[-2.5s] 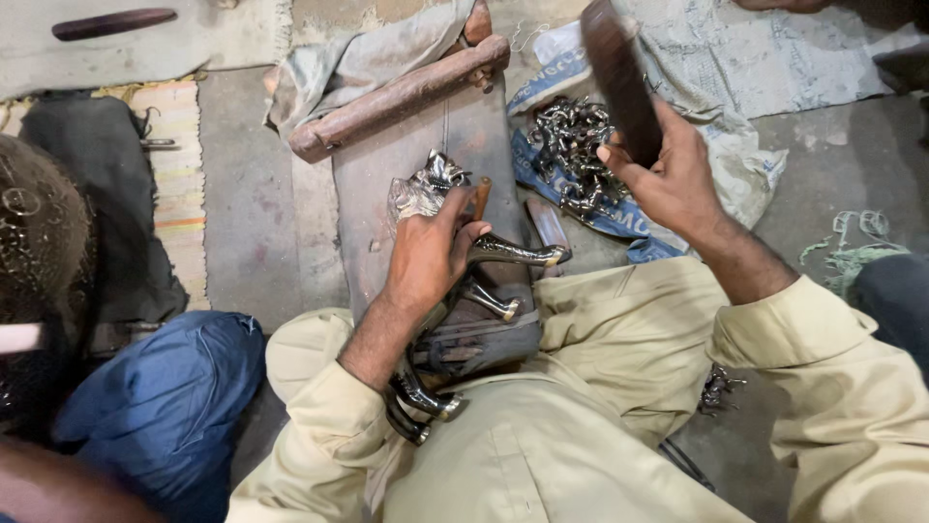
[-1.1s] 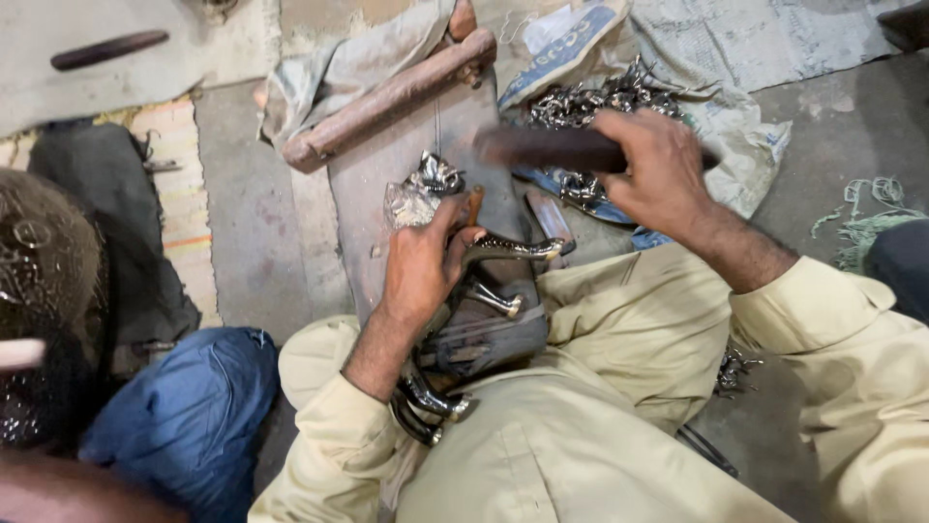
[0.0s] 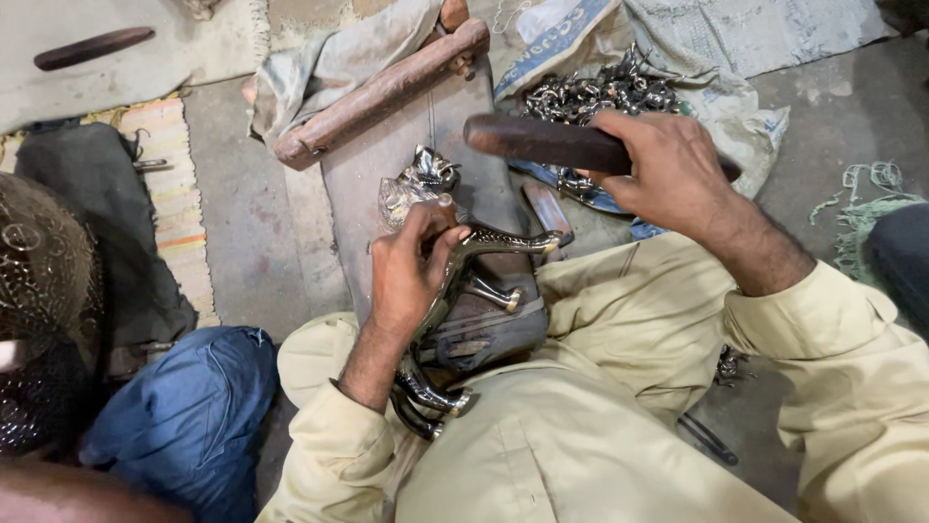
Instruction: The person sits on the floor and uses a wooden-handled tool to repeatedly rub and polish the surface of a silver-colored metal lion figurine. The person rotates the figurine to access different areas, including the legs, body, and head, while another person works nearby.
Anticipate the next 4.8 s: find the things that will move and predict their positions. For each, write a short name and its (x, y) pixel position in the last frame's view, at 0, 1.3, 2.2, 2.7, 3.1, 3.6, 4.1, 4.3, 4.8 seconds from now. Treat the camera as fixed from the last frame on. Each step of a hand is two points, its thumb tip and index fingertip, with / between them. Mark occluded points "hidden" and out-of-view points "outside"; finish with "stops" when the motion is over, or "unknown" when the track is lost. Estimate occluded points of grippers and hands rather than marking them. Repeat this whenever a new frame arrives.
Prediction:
dark wooden striking stick: (598, 150) (578, 141) (589, 152) (590, 139) (593, 148) (585, 140) (618, 168) (591, 137) (617, 167)
small orange-brown chisel: (444, 208) (458, 217) (465, 218) (457, 225) (459, 224) (460, 224) (451, 231) (448, 234) hidden
left hand: (461, 228)/(446, 207) (468, 232)/(454, 207) (470, 238)/(461, 207) (465, 236)/(454, 215) (467, 235)/(458, 208) (468, 238)/(459, 210) (454, 250)/(459, 219) (459, 244)/(451, 224) (462, 247)/(454, 237)
right hand: (594, 170)/(600, 139) (588, 157)/(577, 120) (601, 171)/(594, 143) (601, 148)/(593, 126) (607, 158)/(587, 129) (591, 168)/(594, 130) (610, 170)/(597, 154) (596, 161)/(605, 130) (606, 184)/(588, 158)

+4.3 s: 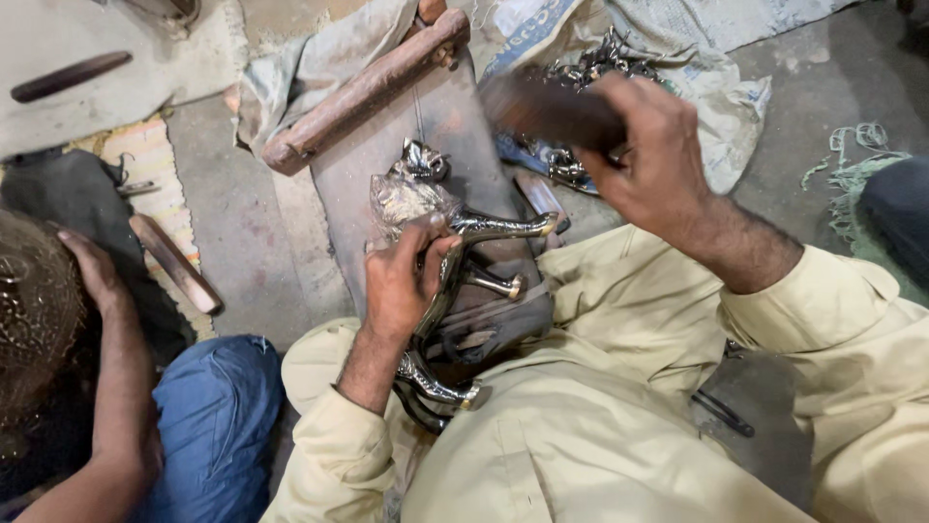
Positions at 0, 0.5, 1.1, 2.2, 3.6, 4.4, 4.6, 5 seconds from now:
dark wooden striking stick: (573, 119) (602, 148) (587, 158) (580, 169) (632, 242) (608, 241) (629, 169) (612, 168)
small orange-brown chisel: (436, 228) hidden hidden (448, 242) (367, 209) (529, 186) (533, 186) (522, 176)
left hand: (448, 238)/(438, 218) (451, 241)/(442, 231) (449, 243)/(438, 236) (433, 249)/(442, 225) (400, 236)/(384, 204) (528, 218)/(533, 178) (532, 217)/(538, 176) (523, 207)/(523, 178)
right hand: (581, 144)/(587, 111) (593, 167)/(572, 141) (586, 155)/(568, 136) (589, 164)/(574, 139) (615, 242)/(604, 238) (593, 267)/(590, 247) (611, 211)/(615, 181) (606, 208)/(610, 187)

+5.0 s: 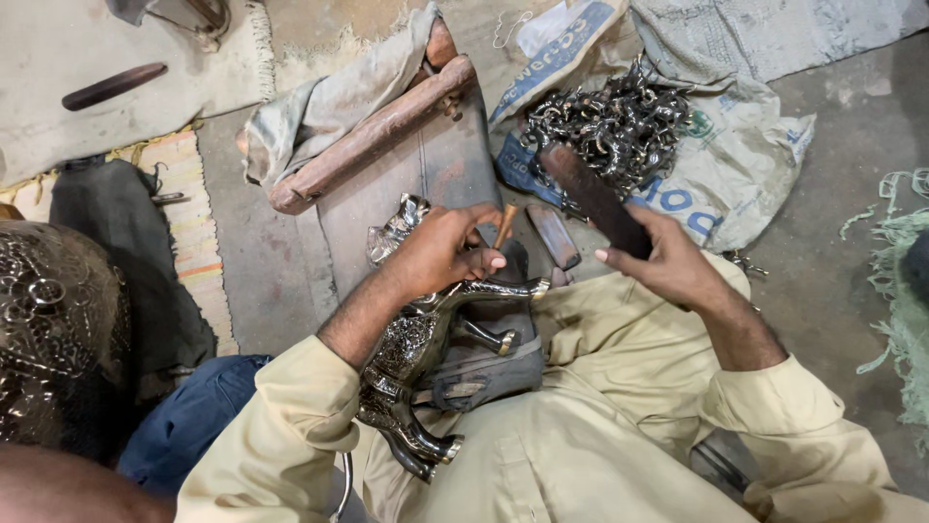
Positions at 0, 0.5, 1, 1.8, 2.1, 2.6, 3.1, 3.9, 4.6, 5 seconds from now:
dark wooden striking stick: (607, 212) (595, 209) (590, 214) (593, 215) (603, 200) (597, 231) (594, 211) (590, 204) (598, 193) (586, 222)
small orange-brown chisel: (504, 228) (506, 230) (500, 225) (502, 230) (502, 235) (505, 236) (496, 235) (494, 240) stops
left hand: (503, 261)/(504, 229) (506, 263)/(503, 227) (502, 259)/(501, 233) (498, 264)/(504, 235) (499, 266)/(500, 240) (494, 271)/(508, 237) (494, 269)/(495, 242) (489, 272)/(493, 240) stops
right hand: (597, 255)/(604, 230) (587, 246)/(595, 221) (583, 247)/(594, 216) (600, 243)/(602, 210) (596, 241)/(609, 213) (605, 257)/(607, 217) (588, 246)/(601, 212) (589, 244)/(605, 217) (595, 230)/(608, 203) (596, 246)/(605, 227)

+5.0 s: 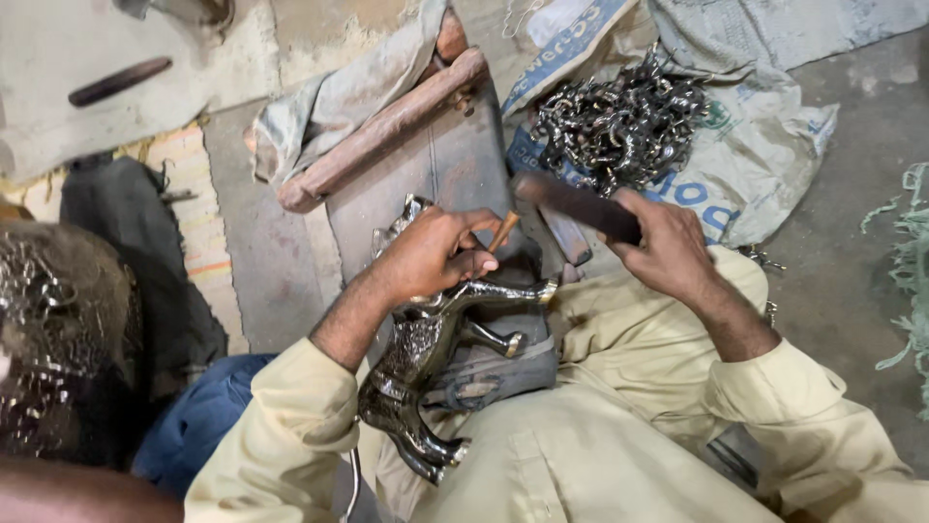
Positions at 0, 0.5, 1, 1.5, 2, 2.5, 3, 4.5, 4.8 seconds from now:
dark wooden striking stick: (598, 214) (618, 187) (597, 215) (596, 209) (621, 194) (607, 251) (605, 273) (594, 224) (603, 218)
small orange-brown chisel: (501, 234) (500, 241) (497, 230) (497, 238) (499, 237) (412, 204) (438, 253) (466, 257) (462, 259)
silver metal lion figurine: (422, 327) (417, 336) (416, 328) (416, 336) (413, 333) (410, 325) (413, 337) (413, 348) (414, 348)
left hand: (494, 265)/(501, 230) (493, 270)/(499, 235) (495, 263)/(495, 228) (494, 266)/(492, 237) (493, 263)/(497, 230) (432, 238)/(429, 206) (453, 285)/(436, 256) (471, 286)/(458, 257) (468, 288)/(453, 252)
right hand: (608, 238)/(618, 220) (602, 233)/(616, 211) (608, 239)/(605, 204) (602, 237)/(613, 211) (600, 232)/(611, 211) (588, 279)/(593, 260) (585, 300)/(589, 282) (600, 238)/(591, 214) (610, 230)/(599, 208)

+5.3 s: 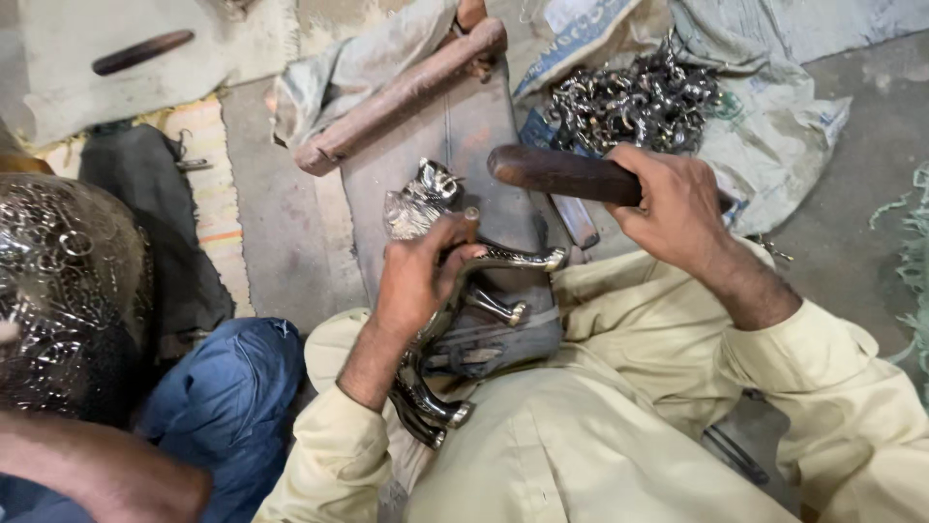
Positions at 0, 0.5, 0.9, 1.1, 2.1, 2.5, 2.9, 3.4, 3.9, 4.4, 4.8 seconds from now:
dark wooden striking stick: (598, 179) (599, 165) (589, 143) (598, 164) (618, 175) (617, 179) (598, 158) (638, 182) (618, 151) (605, 187) (638, 207)
small orange-brown chisel: (470, 224) (472, 225) (471, 227) (474, 222) (472, 226) (473, 233) (467, 237) (472, 238) (477, 239) (478, 234) (449, 237)
left hand: (479, 250)/(466, 220) (477, 247)/(467, 217) (479, 247)/(466, 216) (477, 247)/(466, 216) (478, 244)/(465, 229) (477, 252)/(466, 230) (475, 251)/(468, 225) (474, 251)/(472, 234) (477, 251)/(470, 226) (478, 252)/(475, 226) (459, 242)/(452, 222)
right hand: (612, 199)/(613, 176) (614, 184)/(603, 153) (601, 186)/(599, 156) (613, 182)/(603, 151) (624, 182)/(605, 158) (618, 182)/(600, 161) (619, 181)/(620, 147) (636, 191)/(623, 173) (604, 183)/(622, 156) (634, 196)/(616, 164) (639, 219)/(620, 190)

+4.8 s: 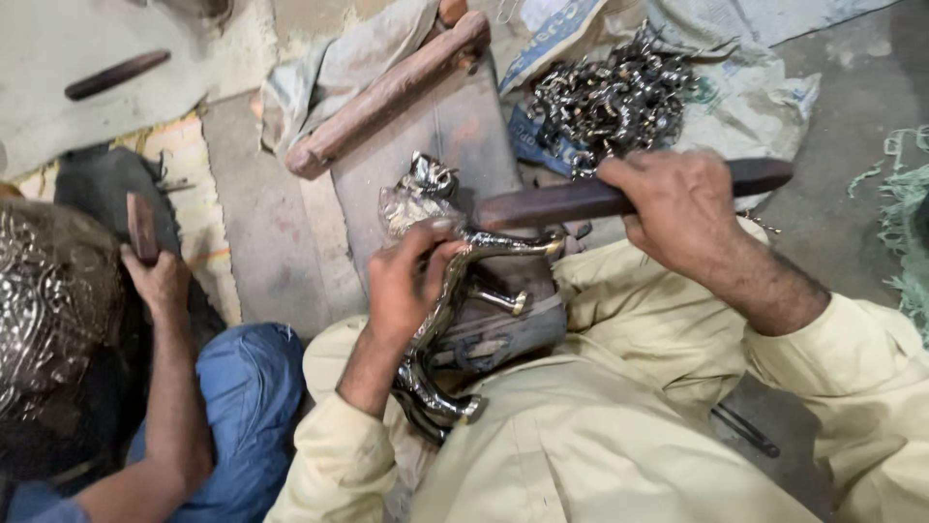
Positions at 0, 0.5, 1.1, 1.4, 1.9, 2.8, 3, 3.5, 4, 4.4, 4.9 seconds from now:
dark wooden striking stick: (630, 195) (599, 180) (598, 169) (597, 163) (632, 179) (631, 177) (623, 170) (639, 172) (609, 188) (641, 181) (592, 167)
small orange-brown chisel: (443, 232) (474, 224) (474, 223) (472, 224) (460, 221) hidden hidden hidden (458, 224) (462, 230) (467, 237)
left hand: (453, 238)/(445, 218) (476, 237)/(471, 217) (477, 238)/(469, 206) (464, 241)/(468, 210) (473, 248)/(465, 217) (472, 242)/(464, 230) (472, 241)/(468, 224) (468, 245)/(465, 221) (466, 242)/(458, 223) (465, 244)/(458, 234) (469, 245)/(459, 231)
right hand: (631, 207)/(612, 178) (602, 196)/(615, 164) (611, 182)/(602, 150) (618, 176)/(607, 144) (628, 180)/(612, 165) (623, 175)/(600, 152) (628, 177)/(607, 154) (635, 178)/(617, 159) (616, 210)/(607, 174) (624, 190)/(604, 163) (612, 164)/(601, 138)

